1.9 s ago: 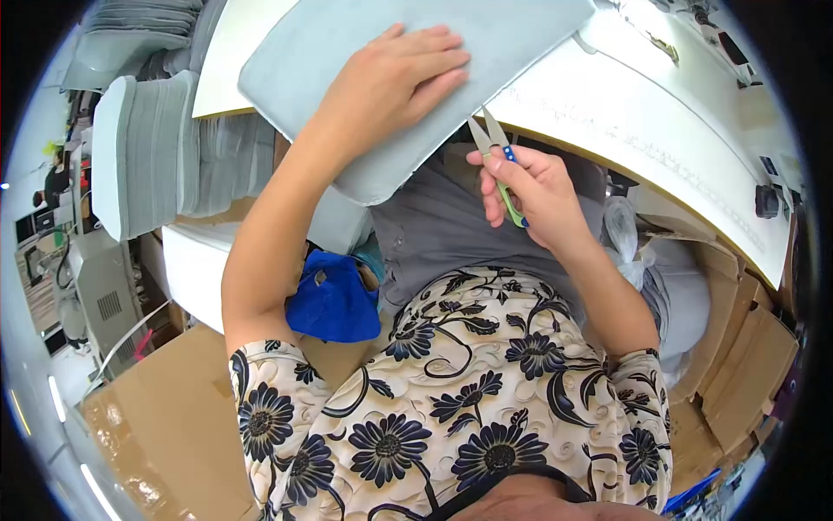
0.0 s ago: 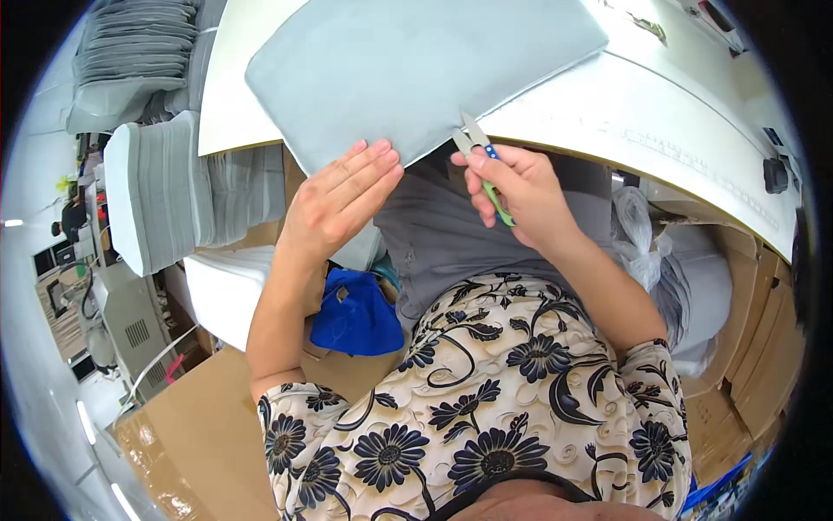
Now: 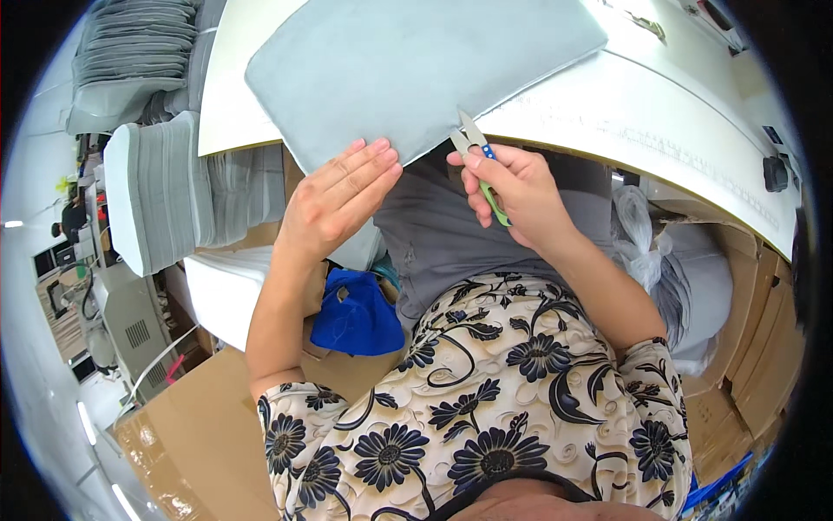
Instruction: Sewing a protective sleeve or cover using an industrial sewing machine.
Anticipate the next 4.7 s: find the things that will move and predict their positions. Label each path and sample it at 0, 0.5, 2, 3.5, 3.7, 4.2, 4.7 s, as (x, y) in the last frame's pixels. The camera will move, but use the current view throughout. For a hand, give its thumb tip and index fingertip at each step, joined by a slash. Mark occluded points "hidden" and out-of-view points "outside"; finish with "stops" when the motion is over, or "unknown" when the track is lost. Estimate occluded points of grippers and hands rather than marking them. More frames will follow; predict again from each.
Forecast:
light gray padded sleeve: (410, 59) (408, 61) (487, 48) (501, 33) (512, 32) (533, 6) outside
green and blue thread snips: (482, 163) (481, 162) (752, 153) stops
left hand: (379, 185)/(396, 165) (425, 135)/(431, 115) (561, 73)/(570, 43) (576, 107)/(590, 84) (581, 95)/(596, 76) (576, 93)/(591, 78) (516, 128)/(579, 93)
right hand: (472, 154)/(455, 169) (474, 152)/(453, 163) (629, 82)/(625, 72) (618, 88)/(597, 58) (621, 78)/(608, 55) (620, 62)/(600, 38) (618, 90)/(602, 65)

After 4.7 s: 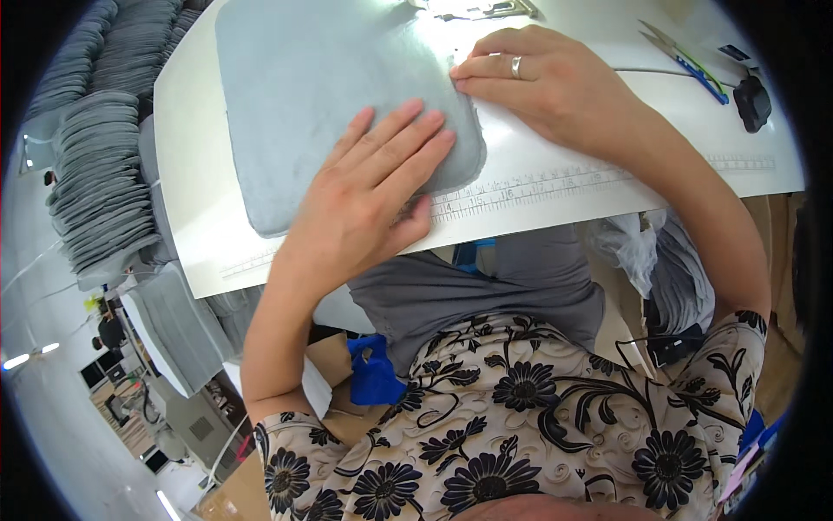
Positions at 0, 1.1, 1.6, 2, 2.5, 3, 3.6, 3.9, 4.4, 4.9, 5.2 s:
light gray padded sleeve: (338, 81) (334, 62) (294, 6) outside hidden outside outside outside hidden hidden hidden
light gray fabric panel: (151, 344) (151, 344) (151, 344) (151, 344) (151, 344) (151, 344) (153, 324) (153, 316) (164, 198) (253, 94) (263, 114)
left hand: (414, 193)/(451, 133) (425, 134)/(457, 103) (392, 52)/(432, 21) (235, 73)/(216, 57) outside (275, 217)/(274, 199) (163, 317)/(164, 313) (158, 315)/(162, 312) (95, 171)/(94, 161) (167, 182)/(164, 175) (296, 95)/(275, 67)
right hand: (503, 96)/(473, 79) (515, 83)/(482, 63) (515, 72)/(489, 51) (519, 85)/(480, 66) (519, 92)/(491, 75) (533, 34)/(518, 31) (527, 65)/(516, 66) (514, 65)/(505, 66) outside/(337, 500) outside outside

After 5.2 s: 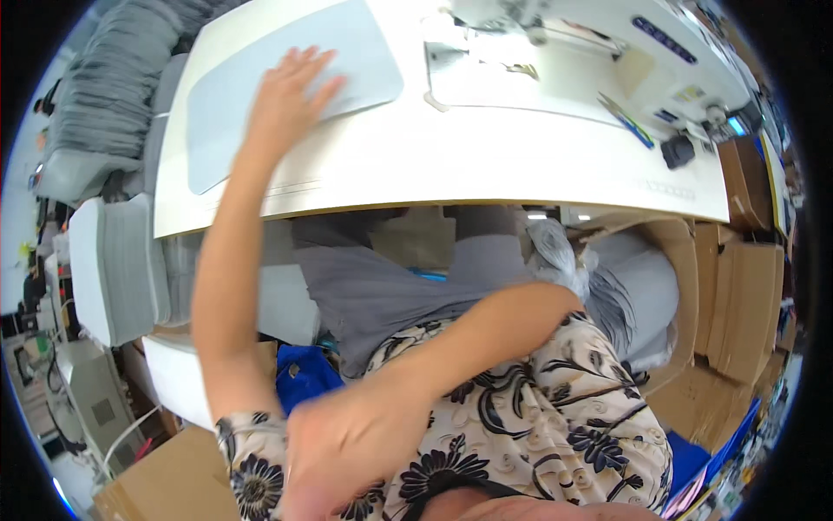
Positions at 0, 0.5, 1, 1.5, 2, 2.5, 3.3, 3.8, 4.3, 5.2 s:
light gray fabric panel: (293, 91) (343, 119) (321, 220) stops
white foam sheet: (180, 378) (180, 378) (180, 378) (190, 377) (110, 268) (321, 123) (346, 104) (345, 110) (314, 131) (347, 123)
left hand: (332, 84)/(323, 56) (437, 160)/(419, 120) (273, 317)/(271, 312) (223, 370)/(211, 364) (181, 251)/(161, 219) (306, 225)/(321, 180) (399, 184)/(419, 136) (400, 188)/(417, 136) (465, 199)/(425, 134) (443, 198)/(414, 137)
right hand: (303, 511)/outside (462, 128)/(454, 96) (489, 110)/(473, 83) (488, 103)/(473, 77) (470, 134)/(462, 107) (461, 158)/(458, 130) (468, 180)/(464, 153) (472, 179)/(467, 150) (488, 175)/(477, 139) (467, 178)/(459, 146)

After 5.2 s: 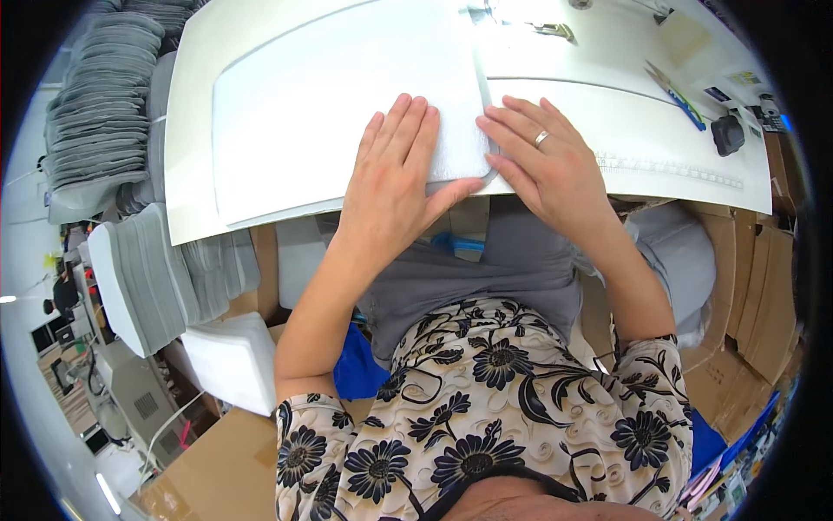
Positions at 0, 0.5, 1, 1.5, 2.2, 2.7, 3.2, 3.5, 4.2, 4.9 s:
white foam sheet: (349, 115) (345, 98) (345, 98) (345, 98) (345, 98) (345, 98) (345, 98) (345, 98) (345, 98) hidden
gray fabric panel with seam: (679, 258) (679, 258) (680, 260) (680, 251) (675, 251) (674, 250) (654, 252) (610, 346) (328, 82) (396, 105)
left hand: (470, 180)/(432, 114) (403, 114)/(388, 75) (344, 102)/(339, 69) (347, 102)/(351, 65) (404, 195)/(430, 173) (427, 210)/(450, 197) (553, 257)/(584, 169) (388, 234)/(384, 217) (319, 134)/(355, 93) (359, 229)/(393, 188)
right hand: (495, 158)/(485, 123) (510, 226)/(509, 207) (634, 242)/(641, 236) (640, 238)/(643, 231) (639, 254)/(640, 251) (634, 258)/(639, 258) (687, 291)/(684, 277) (669, 222)/(654, 202) (472, 116)/(468, 87) (506, 202)/(500, 166)

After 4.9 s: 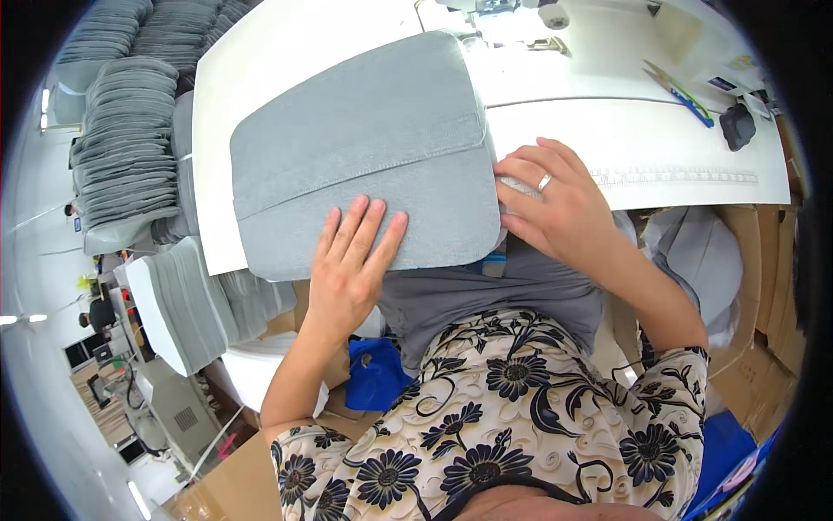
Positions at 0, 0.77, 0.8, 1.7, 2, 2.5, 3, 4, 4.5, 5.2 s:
gray fabric panel with seam: (364, 163) (372, 203) (374, 202) (375, 205) (376, 205) (377, 206) (377, 199) (386, 185) (392, 166) (380, 149)
left hand: (374, 253)/(400, 216) (429, 84)/(411, 66) (431, 85)/(414, 68) (437, 77)/(424, 83) (438, 75)/(425, 83) (447, 72)/(440, 64) (440, 72)/(439, 68) (460, 62)/(450, 53) (467, 45)/(450, 37) (469, 211)/(471, 170)
right hand: (507, 220)/(496, 187) (508, 136)/(494, 114) (499, 114)/(488, 96) (469, 73)/(458, 74) (461, 84)/(460, 82) (463, 86)/(459, 84) (498, 121)/(476, 99) (505, 125)/(488, 105) (507, 105)/(495, 88) (498, 217)/(475, 217)

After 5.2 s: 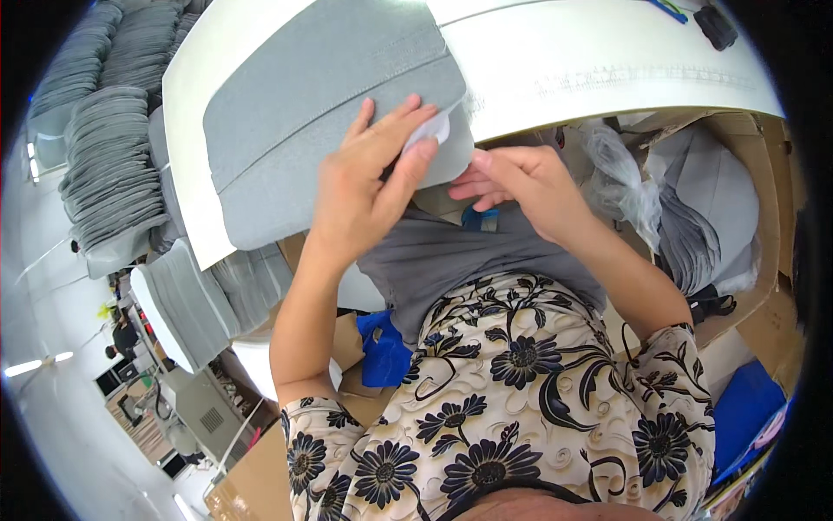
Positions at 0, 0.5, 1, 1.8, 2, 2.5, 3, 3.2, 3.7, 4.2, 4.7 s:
gray fabric panel with seam: (332, 111) (335, 104) (327, 81) (344, 106) (335, 115) (338, 117) (347, 127) (346, 129) (342, 105) (325, 81) (322, 78)
left hand: (437, 155)/(432, 112) (435, 168)/(438, 131) (370, 136)/(373, 105) (434, 176)/(450, 151) (433, 173)/(443, 148) (440, 126)/(441, 99) (442, 90)/(449, 61) (451, 97)/(454, 66) (444, 69)/(443, 43) (426, 31)/(420, 15) (427, 27)/(416, 17)
right hand: (476, 159)/(454, 165) (463, 150)/(443, 160) (465, 152)/(444, 160) (476, 147)/(458, 154) (488, 161)/(481, 145) (507, 172)/(488, 143) (522, 188)/(503, 161) (530, 195)/(510, 168) (525, 162)/(507, 135) (496, 111)/(478, 91) (493, 102)/(475, 86)

